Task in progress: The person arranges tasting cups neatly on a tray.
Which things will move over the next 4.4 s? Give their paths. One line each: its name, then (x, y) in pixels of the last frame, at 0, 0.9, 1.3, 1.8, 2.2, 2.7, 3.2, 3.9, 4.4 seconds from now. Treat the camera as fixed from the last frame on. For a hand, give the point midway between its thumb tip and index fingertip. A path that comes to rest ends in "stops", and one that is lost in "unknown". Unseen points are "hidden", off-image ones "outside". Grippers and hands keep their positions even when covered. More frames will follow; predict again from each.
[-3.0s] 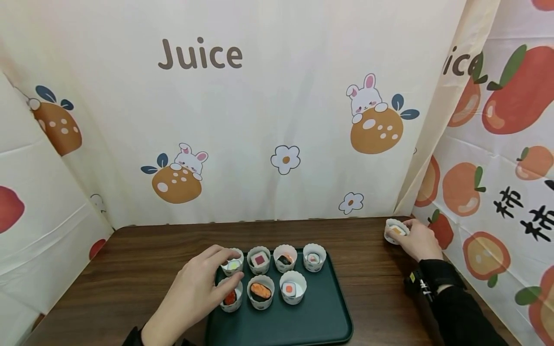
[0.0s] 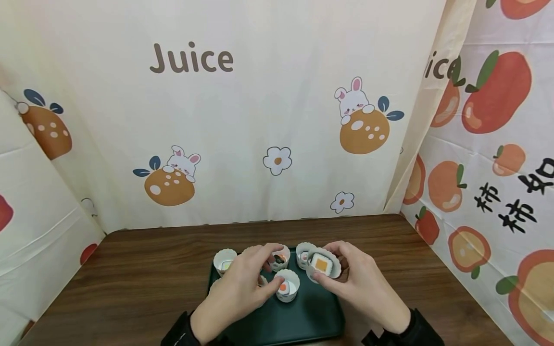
white paper cup with yellow-centered sushi roll: (322, 264) (318, 267) (316, 269) (311, 267) (306, 267) (305, 276) (317, 283) (319, 280) hidden
left hand: (284, 267) (306, 274) (307, 273) (305, 269) (309, 271) (315, 279) (324, 286) (324, 284) unknown
right hand: (319, 266) (316, 270) (314, 272) (315, 273) (317, 272) (321, 277) (328, 271) unknown

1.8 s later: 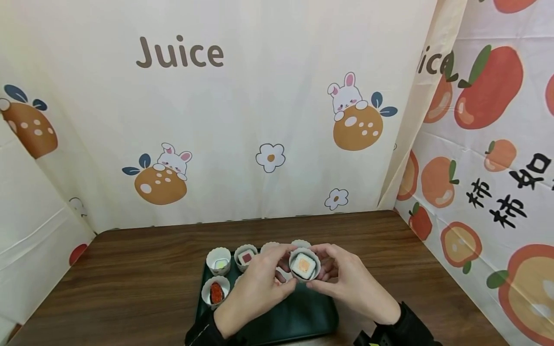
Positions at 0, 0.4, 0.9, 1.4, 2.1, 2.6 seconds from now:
white paper cup with yellow-centered sushi roll: (304, 265) (299, 266) (299, 274) (310, 281) (312, 278) hidden
left hand: (298, 268) (303, 269) (309, 277) (317, 284) (318, 282) unknown
right hand: (308, 272) (310, 271) (314, 276) (321, 269) unknown

